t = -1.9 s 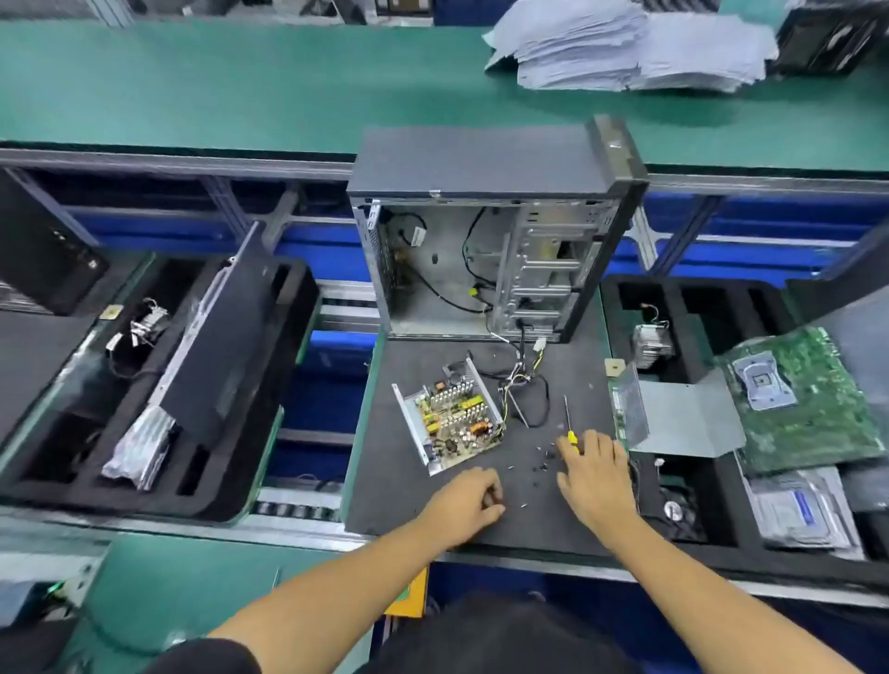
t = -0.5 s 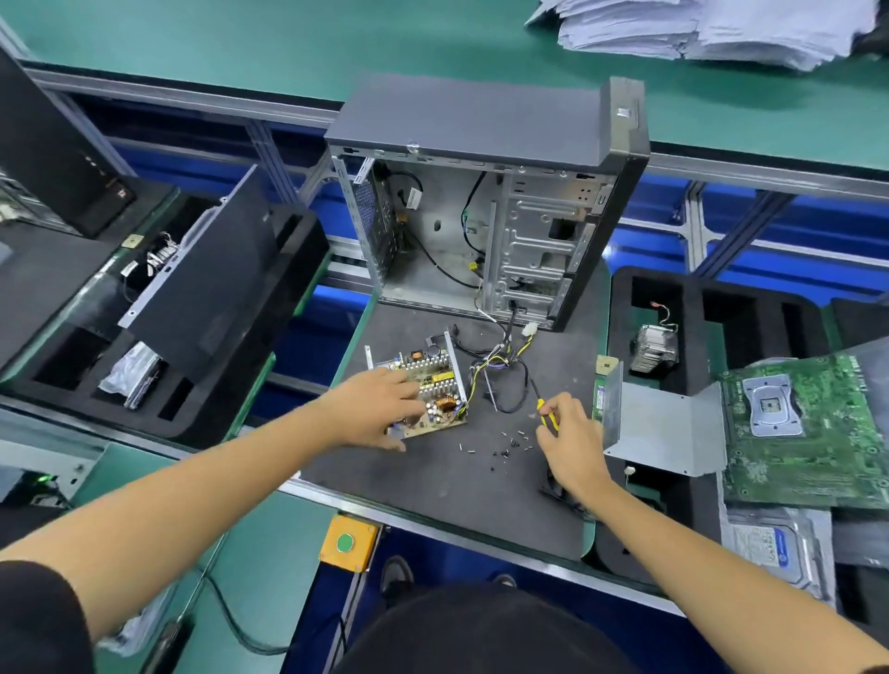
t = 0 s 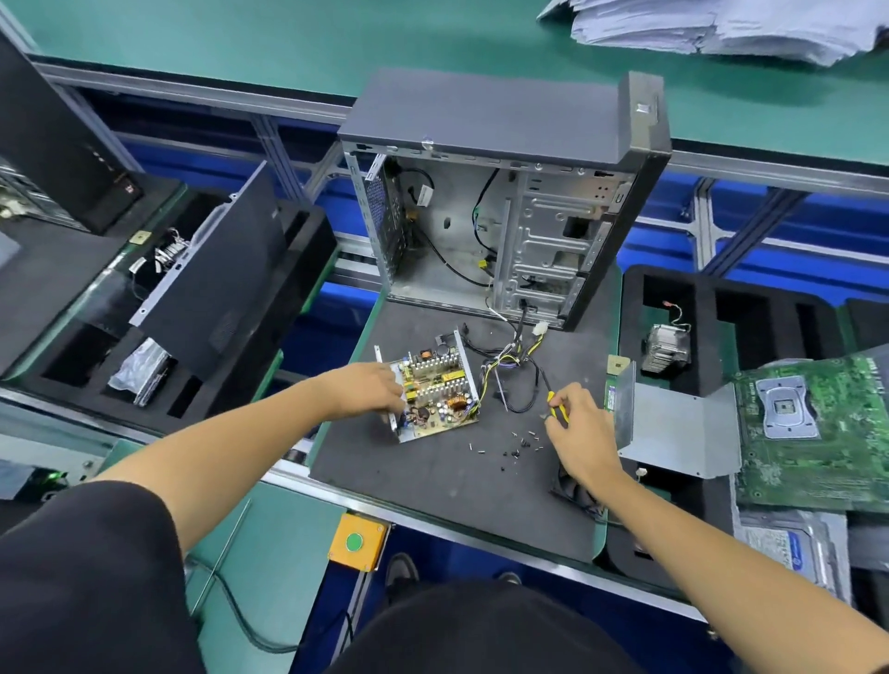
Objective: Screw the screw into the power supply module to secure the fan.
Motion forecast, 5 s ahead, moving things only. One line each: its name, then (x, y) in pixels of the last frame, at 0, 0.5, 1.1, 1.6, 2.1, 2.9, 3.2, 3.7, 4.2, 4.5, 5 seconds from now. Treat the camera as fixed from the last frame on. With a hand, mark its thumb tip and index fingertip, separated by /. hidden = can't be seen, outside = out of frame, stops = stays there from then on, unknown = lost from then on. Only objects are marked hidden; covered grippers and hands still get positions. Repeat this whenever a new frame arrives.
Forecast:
yellow-handled screwdriver: (556, 403) (556, 402) (563, 407) (580, 410) (582, 410) (576, 403) (566, 396) (513, 330) (457, 340) (466, 353) (449, 426)
small screw: hidden hidden hidden hidden hidden (516, 406) (508, 403) (478, 363) hidden hidden hidden
left hand: (384, 402)/(396, 411) (422, 440)/(436, 434) (489, 443)/(498, 430) (499, 426)/(509, 414) (519, 413)/(515, 419) (500, 409)/(506, 403) (492, 406)/(500, 404) (465, 373)/(468, 363) (421, 388)/(425, 382) (418, 400)/(420, 399) (416, 399)/(420, 397)
right hand: (554, 418)/(556, 409) (557, 415)/(556, 404) (578, 414)/(584, 412) (596, 415)/(601, 417) (600, 414)/(603, 415) (599, 399)/(599, 402) (592, 390)/(588, 392) (528, 314)/(534, 318) (466, 324)/(475, 329) (460, 356)/(463, 356) (457, 431)/(430, 423)

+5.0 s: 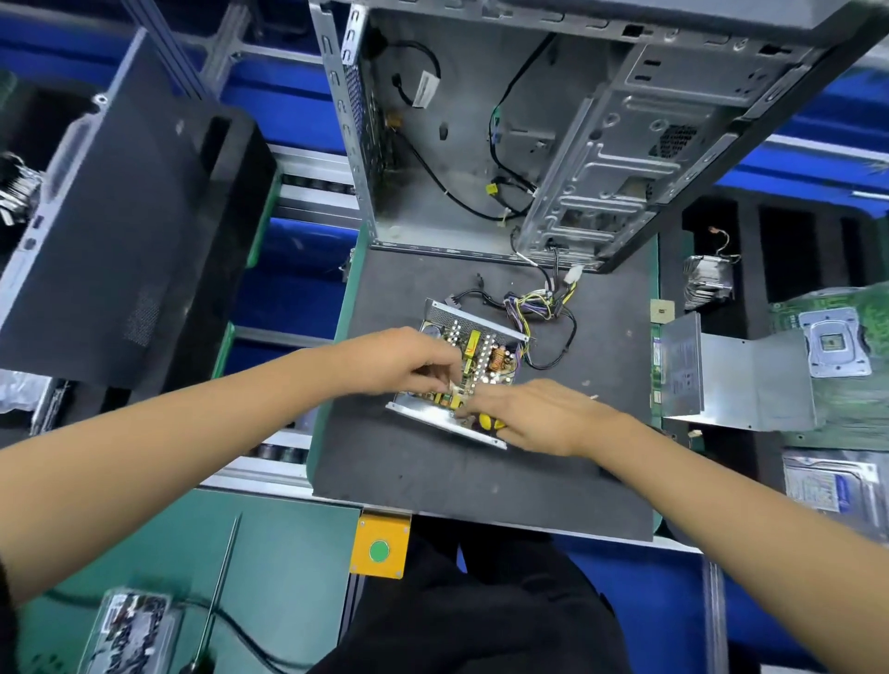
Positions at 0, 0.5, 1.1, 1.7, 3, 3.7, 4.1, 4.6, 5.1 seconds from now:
yellow-handled screwdriver: (492, 421) (503, 435) (503, 435) (500, 438) (499, 436) (498, 438) (498, 438) (510, 445) (511, 448)
left hand: (443, 391)/(448, 386) (465, 417)/(458, 409) (466, 418)/(462, 416) (467, 418)/(466, 415) (464, 418)/(467, 418) (468, 423)/(459, 419) (464, 421)/(458, 416) (478, 418)/(470, 418) (477, 410)/(466, 413)
right hand: (500, 425)/(464, 418) (508, 442)/(489, 421) (502, 431)/(482, 422) (515, 432)/(484, 425) (517, 427)/(482, 417) (514, 428)/(484, 418) (513, 428)/(483, 417) (515, 417)/(493, 422) (507, 414)/(501, 427)

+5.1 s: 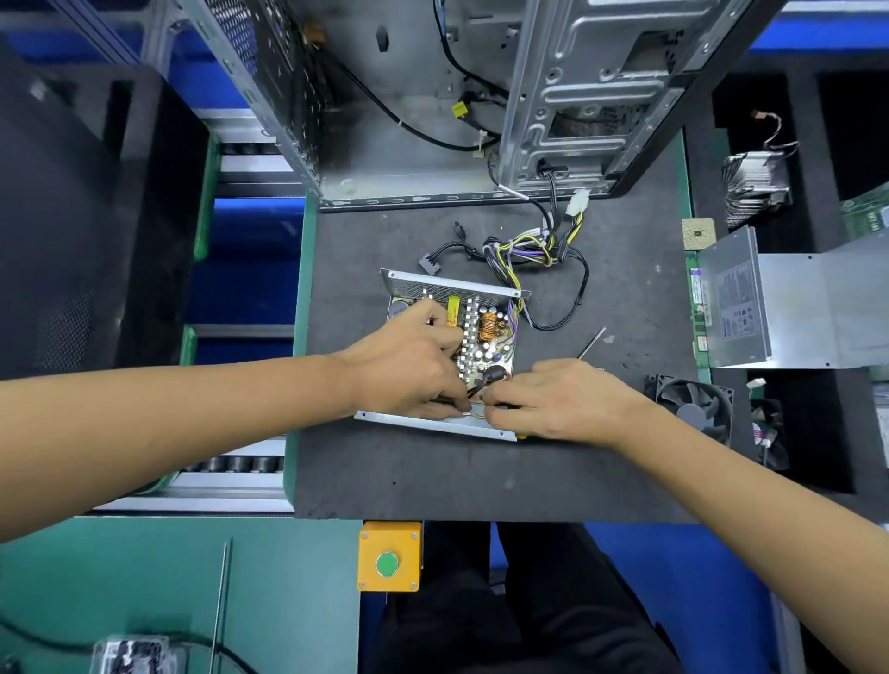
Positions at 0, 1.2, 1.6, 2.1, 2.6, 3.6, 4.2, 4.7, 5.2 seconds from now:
yellow-handled screwdriver: (522, 435) (524, 434) (598, 347) (602, 348) (599, 348) (601, 389) (541, 399) (525, 432) (532, 441)
left hand: (474, 393)/(462, 398) (470, 415)/(476, 407) (467, 415)/(467, 407) (473, 413)/(468, 405) (476, 395)/(458, 396) stops
right hand: (511, 394)/(507, 410) (517, 388)/(504, 409) (520, 387)/(506, 409) (519, 387)/(507, 407) (517, 391)/(506, 409) (560, 369)/(570, 367) (513, 400)/(520, 395) (502, 422)/(514, 418) (504, 427)/(522, 423)

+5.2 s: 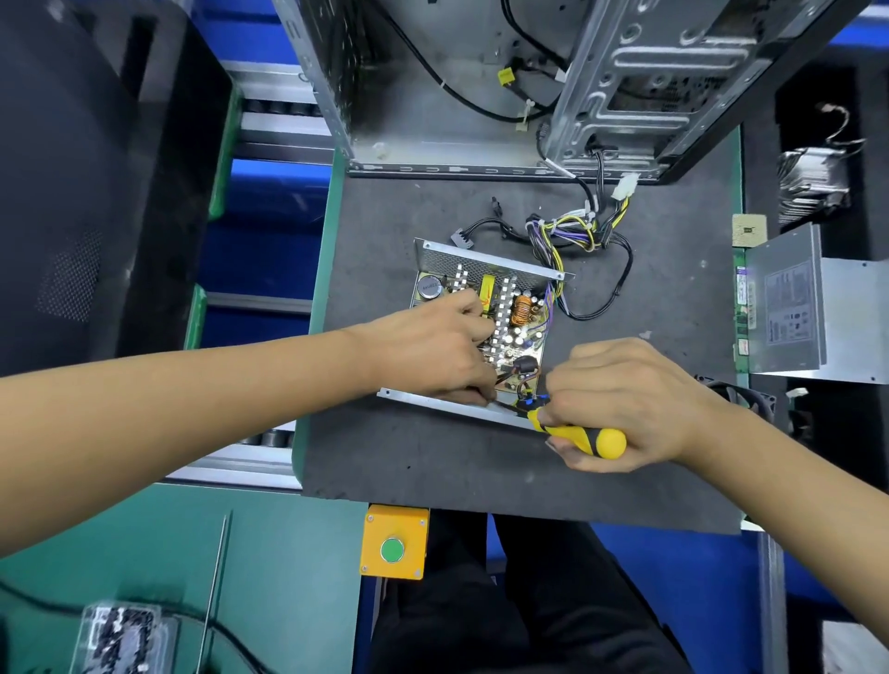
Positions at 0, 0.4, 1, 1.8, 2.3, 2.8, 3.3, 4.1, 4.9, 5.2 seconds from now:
yellow-handled screwdriver: (569, 434) (563, 433) (564, 426) (557, 427) (558, 440) (532, 421) (519, 428) (503, 407) (518, 415) (521, 416)
left hand: (502, 387)/(482, 385) (502, 388)/(484, 388) (502, 389)/(482, 385) (502, 388)/(475, 379) (499, 384)/(468, 382) (495, 352)/(450, 370) (478, 350)/(447, 364) (495, 365)/(449, 368) (501, 378)/(466, 387) (499, 382)/(469, 386)
right hand: (540, 416)/(557, 413) (535, 415)/(556, 413) (536, 413)/(553, 408) (534, 415)/(553, 408) (531, 427)/(546, 418) (512, 423)/(523, 408) (525, 438)/(524, 410) (521, 442)/(496, 421) (538, 400)/(527, 425) (536, 407)/(524, 426)

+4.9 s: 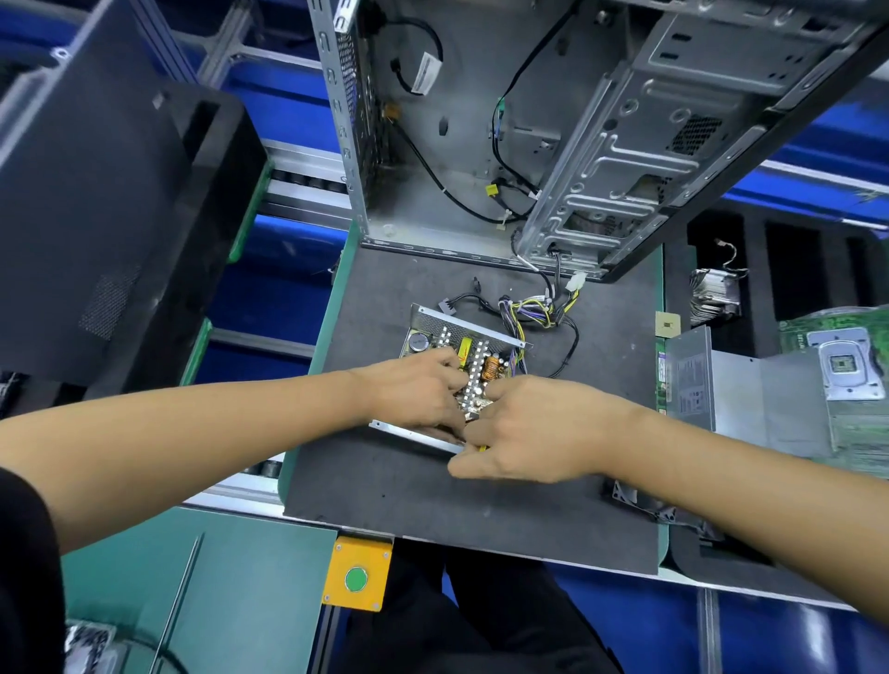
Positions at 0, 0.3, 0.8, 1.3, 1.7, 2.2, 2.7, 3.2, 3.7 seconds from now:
right hand: (498, 437)/(488, 456) (496, 443)/(486, 457) (490, 447)/(487, 455) (488, 443)/(494, 451) (490, 444)/(499, 450) (503, 457)/(499, 459) (501, 458)/(501, 458) (512, 455)/(504, 459) (496, 450)/(492, 455)

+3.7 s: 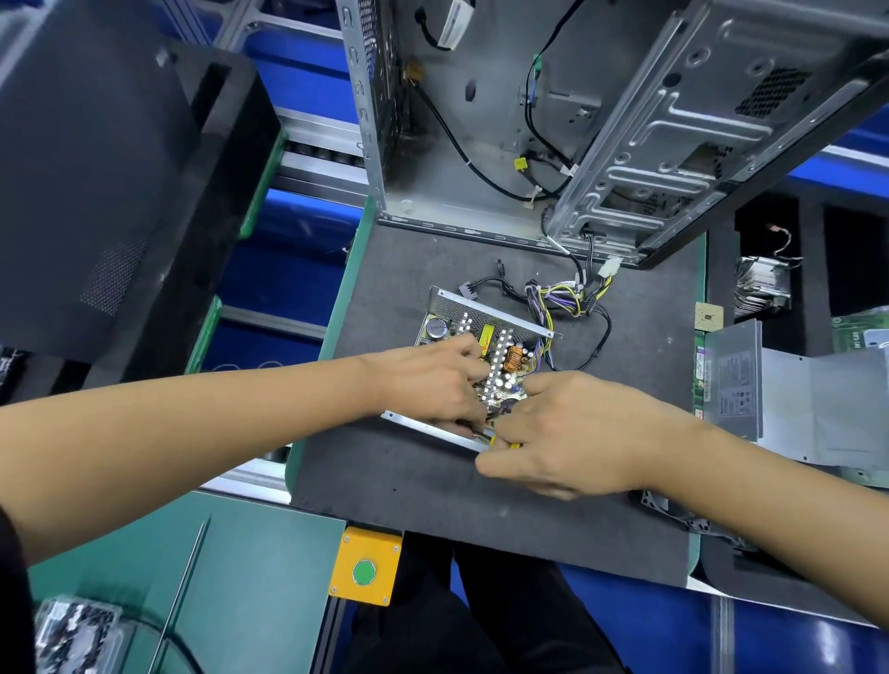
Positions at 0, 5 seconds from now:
yellow-handled screwdriver: (506, 443) (481, 432)
left hand: (483, 419)/(455, 414) (466, 400)/(454, 404)
right hand: (520, 451)/(515, 455) (483, 416)/(472, 403)

